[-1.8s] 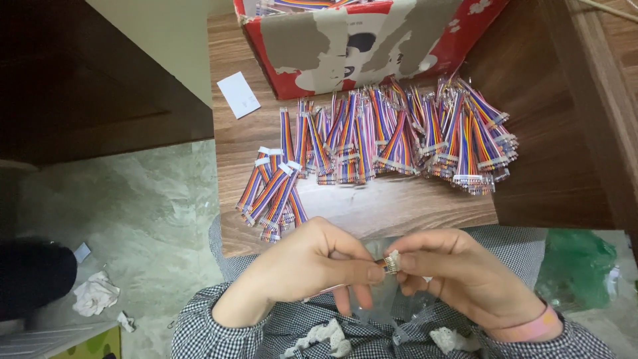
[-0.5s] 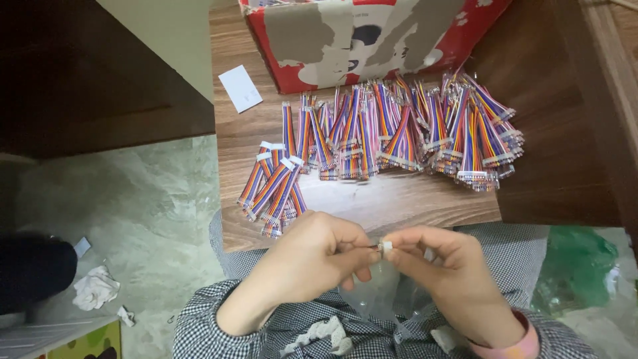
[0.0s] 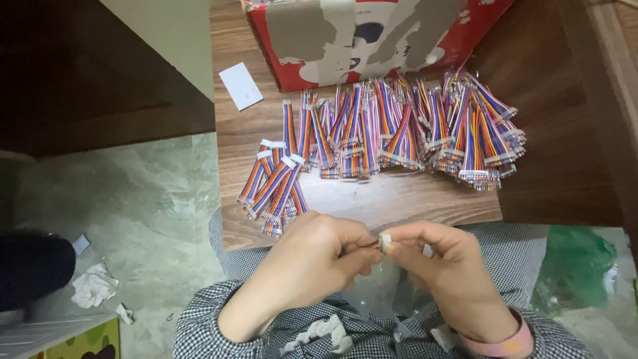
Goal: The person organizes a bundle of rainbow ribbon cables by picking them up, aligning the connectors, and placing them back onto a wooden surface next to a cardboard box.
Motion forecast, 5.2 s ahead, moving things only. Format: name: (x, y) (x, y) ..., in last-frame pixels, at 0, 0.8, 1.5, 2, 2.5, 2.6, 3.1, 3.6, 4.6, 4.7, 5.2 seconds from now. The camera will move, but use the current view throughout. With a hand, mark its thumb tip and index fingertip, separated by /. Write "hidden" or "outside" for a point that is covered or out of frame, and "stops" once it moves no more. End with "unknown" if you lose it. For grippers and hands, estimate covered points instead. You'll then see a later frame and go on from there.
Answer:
rainbow ribbon cable: (374, 244) (376, 254) (372, 252) (372, 246) (371, 247) (370, 243) (373, 230) (373, 233) (280, 167) (277, 167) (275, 179)
left hand: (372, 257)/(365, 272) (365, 270)/(382, 265) (365, 256)/(358, 279) (365, 257)/(362, 275) (365, 255)/(356, 272) (364, 250)/(354, 267) (368, 243)/(361, 244) (371, 249)/(366, 252) (281, 176)/(276, 169) (277, 176)/(274, 165) (366, 181)/(351, 161)
right hand: (392, 251)/(383, 241) (395, 261)/(387, 250) (387, 264)/(380, 251) (387, 256)/(380, 245) (386, 259)/(378, 251) (385, 255)/(377, 245) (404, 242)/(392, 228) (398, 242)/(386, 226) (473, 246)/(443, 225) (590, 288)/(473, 233) (467, 232)/(440, 223)

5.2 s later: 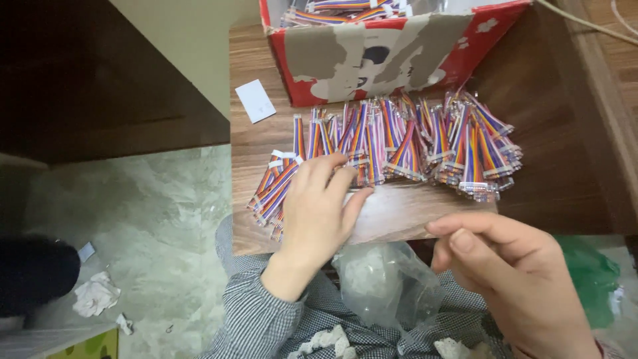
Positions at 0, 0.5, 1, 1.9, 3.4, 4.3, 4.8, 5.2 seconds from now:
rainbow ribbon cable: hidden hidden hidden hidden hidden hidden (459, 164) (459, 219)
left hand: (368, 190)/(354, 172) (378, 195)/(370, 174) (397, 225)/(397, 203) (408, 205)/(406, 189) (404, 208)/(402, 192) (401, 153)/(392, 143) (417, 206)/(446, 171) (455, 273)/(440, 208)
right hand: (459, 238)/(435, 230) (433, 208)/(425, 197) (415, 204)/(415, 194) (432, 188)/(432, 181) (427, 189)/(427, 184) (435, 191)/(438, 185) (452, 212)/(427, 188) (449, 266)/(427, 253)

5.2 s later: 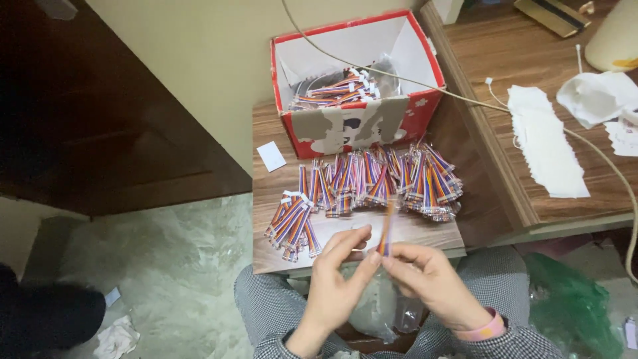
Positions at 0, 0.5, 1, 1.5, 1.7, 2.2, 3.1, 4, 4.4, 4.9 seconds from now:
rainbow ribbon cable: (386, 235) (367, 272) (380, 313) (371, 279) (374, 283) (378, 296) (371, 294) (370, 284) stops
small white plastic connector: hidden hidden hidden (396, 269) (393, 272) (379, 286) (384, 289) (383, 282) (377, 286) (382, 278)
left hand: (377, 260)/(371, 228) (357, 247)/(372, 242) (396, 287)/(406, 290) (376, 274)/(387, 277) (379, 286)/(389, 285) (380, 302)/(386, 305) (371, 295)/(368, 309) (371, 291)/(365, 307) (368, 293)/(361, 304) (360, 277)/(363, 289)
right hand: (387, 266)/(376, 260) (382, 303)/(372, 305) (396, 271)/(385, 269) (402, 276)/(380, 248) (402, 273)/(383, 265) (389, 291)/(375, 284) (395, 293)/(382, 289) (388, 291)/(380, 284) (383, 294)/(375, 286) (389, 283)/(381, 276)

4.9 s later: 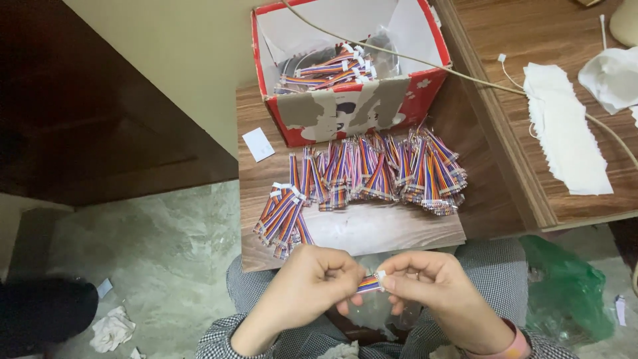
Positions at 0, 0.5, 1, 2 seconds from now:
rainbow ribbon cable: (367, 284) (334, 205) (334, 180) (333, 180)
small white plastic connector: (381, 278) (345, 186) (343, 168) (341, 165)
left hand: (356, 282)/(359, 296) (321, 200)/(335, 206) (323, 175)/(328, 183) (331, 195)/(341, 192)
right hand: (388, 284)/(379, 275) (358, 192)/(349, 196) (353, 172)/(345, 177) (349, 170)/(346, 175)

